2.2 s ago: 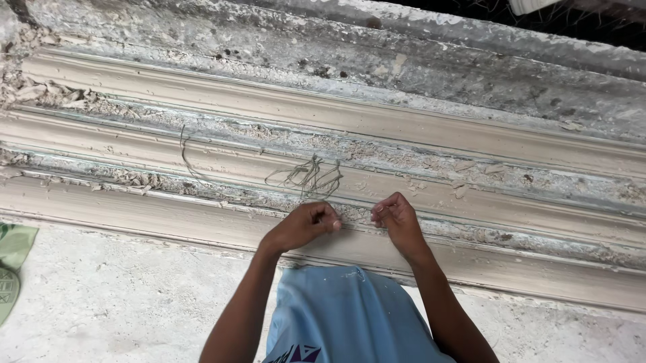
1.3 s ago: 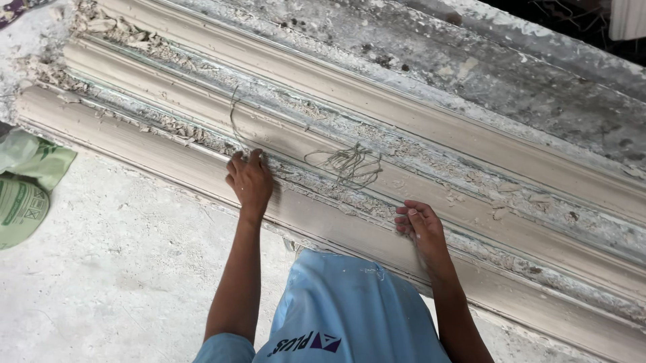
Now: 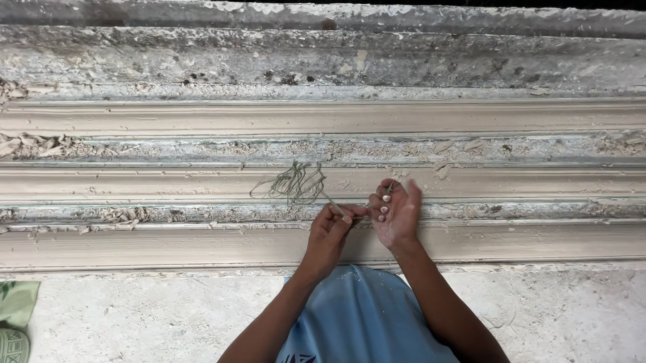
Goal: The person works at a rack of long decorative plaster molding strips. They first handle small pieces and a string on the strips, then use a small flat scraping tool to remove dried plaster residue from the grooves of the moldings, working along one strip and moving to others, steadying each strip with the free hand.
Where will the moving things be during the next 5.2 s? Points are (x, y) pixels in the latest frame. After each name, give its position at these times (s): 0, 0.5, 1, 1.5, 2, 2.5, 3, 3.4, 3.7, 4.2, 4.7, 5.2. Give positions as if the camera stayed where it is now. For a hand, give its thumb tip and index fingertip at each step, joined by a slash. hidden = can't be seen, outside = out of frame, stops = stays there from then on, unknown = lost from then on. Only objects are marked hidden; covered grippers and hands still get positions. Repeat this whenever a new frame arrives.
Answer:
single grey-green string: (365, 208) (365, 200) (358, 208) (343, 214) (354, 175) (347, 181) (367, 226) (343, 207) (341, 207) (344, 201) (344, 198) (339, 192)
left hand: (347, 216)/(350, 215) (355, 219)/(359, 223) (349, 224)/(347, 231) (335, 227)/(344, 218) (325, 196)/(327, 195) (341, 218)/(337, 211) (355, 250)/(360, 247) (343, 214)/(345, 213) (344, 203)/(348, 205) (344, 209)/(349, 203) (345, 211)/(348, 204) (343, 202)/(345, 203)
right hand: (401, 182)/(386, 187) (382, 187)/(368, 189) (369, 190)/(356, 191) (349, 216)/(342, 219) (347, 201)/(334, 197) (347, 196)/(339, 200) (367, 241)/(363, 242) (355, 212)/(355, 207) (351, 208)/(354, 203) (357, 207)/(365, 207) (358, 202)/(353, 198) (351, 203)/(351, 196)

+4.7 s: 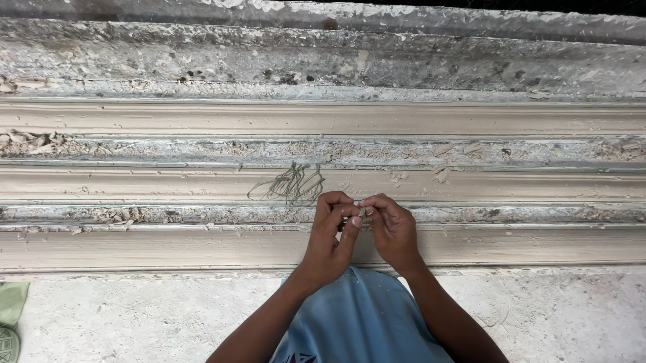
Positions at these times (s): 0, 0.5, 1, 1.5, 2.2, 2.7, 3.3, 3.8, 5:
single grey-green string: (361, 212) (356, 205) (363, 206) (368, 206) (361, 205) (360, 209) (366, 222) (370, 210) (337, 221)
left hand: (355, 220)/(358, 213) (353, 210)/(354, 211) (362, 211)/(360, 205) (364, 210)/(364, 200) (344, 200)/(347, 207) (355, 226)/(353, 231) (368, 249)/(374, 248) (347, 219)/(361, 228) (326, 218)/(318, 223)
right hand: (367, 209)/(362, 205) (360, 211)/(360, 203) (368, 209)/(369, 204) (374, 208)/(375, 204) (373, 206)/(364, 199) (376, 211)/(370, 216) (388, 202)/(384, 204) (392, 196)/(392, 200) (349, 215)/(355, 210)

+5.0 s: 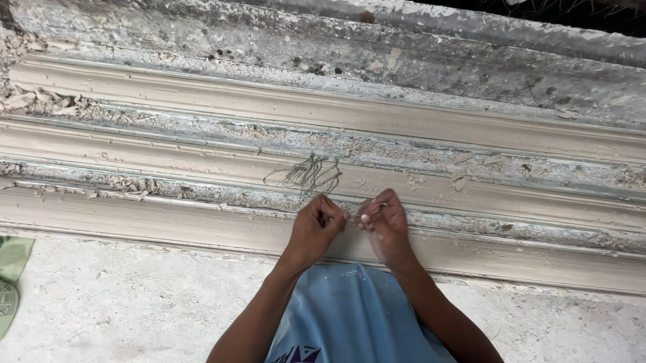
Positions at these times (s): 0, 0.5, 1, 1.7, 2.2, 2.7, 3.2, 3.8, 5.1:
single grey-green string: (354, 218) (339, 215) (315, 204) (280, 169) (277, 162) (275, 158) hidden hidden hidden
left hand: (343, 213)/(334, 217) (328, 220)/(326, 219) (321, 201)/(314, 204) (274, 175)/(275, 173) (273, 167)/(271, 164) (272, 178)/(276, 177) (291, 159)/(290, 155) (301, 165)/(294, 165) (302, 188)/(305, 173)
right hand: (368, 212)/(374, 209) (363, 210)/(369, 204) (343, 225)/(349, 222) (382, 191)/(374, 186) (374, 200)/(366, 196) stops

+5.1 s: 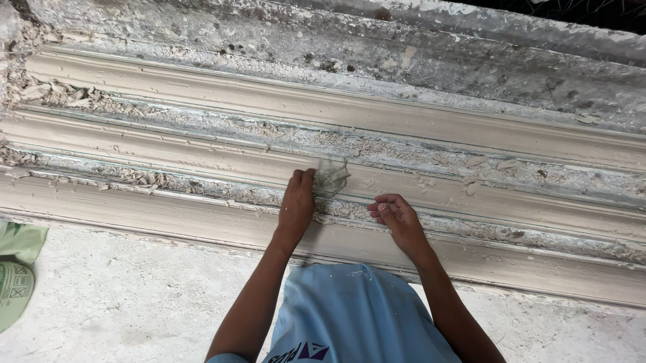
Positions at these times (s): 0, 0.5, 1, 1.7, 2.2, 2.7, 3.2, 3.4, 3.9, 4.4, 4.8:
bunch of grey-green string loops: (329, 178) (339, 184) (346, 194) (346, 199) (330, 187) (345, 182) (368, 172) (421, 155) outside hidden outside
left hand: (310, 187)/(314, 172) (323, 194)/(322, 180) (335, 190)/(337, 184) (340, 195)/(346, 169) (326, 178)/(332, 150) (339, 184)/(360, 158) (366, 159)/(380, 123) (412, 146)/(433, 109) outside unknown
right hand: (381, 205)/(376, 201) (385, 209)/(379, 204) (354, 210)/(359, 182) (359, 189)/(355, 180) (365, 194)/(365, 186) (337, 186)/(356, 158) (364, 183)/(361, 179) (415, 171)/(409, 173) outside unknown

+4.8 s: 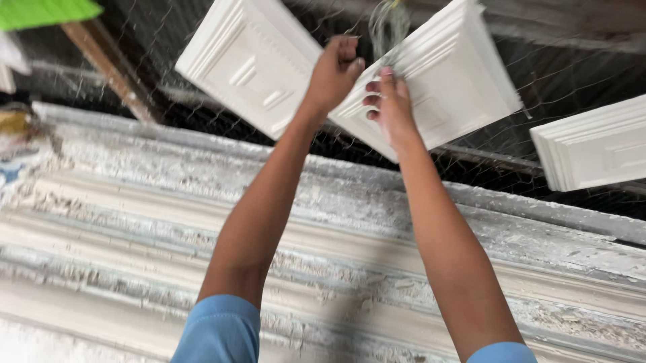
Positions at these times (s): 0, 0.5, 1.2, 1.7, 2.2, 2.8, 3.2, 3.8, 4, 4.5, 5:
small scraper with purple handle: hidden hidden outside outside outside (3, 237) (36, 241) (39, 290) (48, 288) outside outside
left hand: (366, 63)/(360, 42) (232, 337)/(224, 317) outside outside outside (24, 265)/(33, 248) (42, 263)/(52, 244) (53, 308)/(62, 292) (75, 304)/(80, 294) (20, 286)/(22, 277) outside/(7, 340)
right hand: (386, 71)/(376, 77) (236, 325)/(234, 319) outside (49, 293)/(50, 284) (57, 292)/(63, 282) (16, 280)/(43, 262) (62, 266)/(77, 251) (66, 308)/(78, 297) (76, 304)/(88, 290) (13, 287)/(23, 276) outside/(8, 340)

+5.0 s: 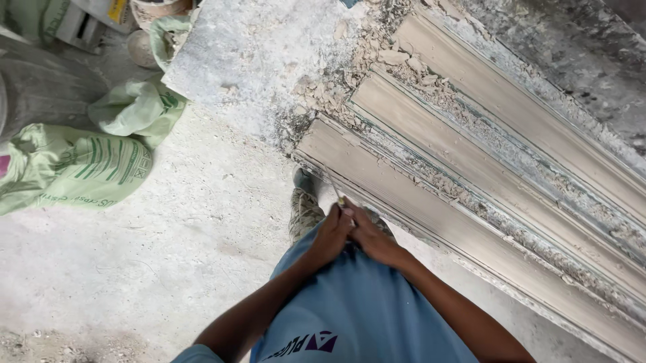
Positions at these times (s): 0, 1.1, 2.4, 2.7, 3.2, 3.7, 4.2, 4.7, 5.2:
small scraper with purple handle: (340, 200) (344, 192) (303, 187) (307, 176) (350, 199) (274, 182) (290, 187) (284, 190) (331, 176)
left hand: (344, 210)/(346, 202) (353, 205)/(333, 191) (297, 196)/(288, 178) (282, 186)/(294, 171) (323, 198)/(338, 194) (275, 197)/(269, 179) (306, 185)/(308, 182) (283, 202)/(284, 186) (314, 189)/(326, 186)
right hand: (356, 225)/(348, 204) (386, 200)/(392, 172) (394, 198)/(401, 172) (401, 205)/(414, 183) (395, 260)/(414, 250) (314, 212)/(315, 214) (331, 195)/(327, 191) (369, 219)/(365, 214) (382, 257)/(378, 250)

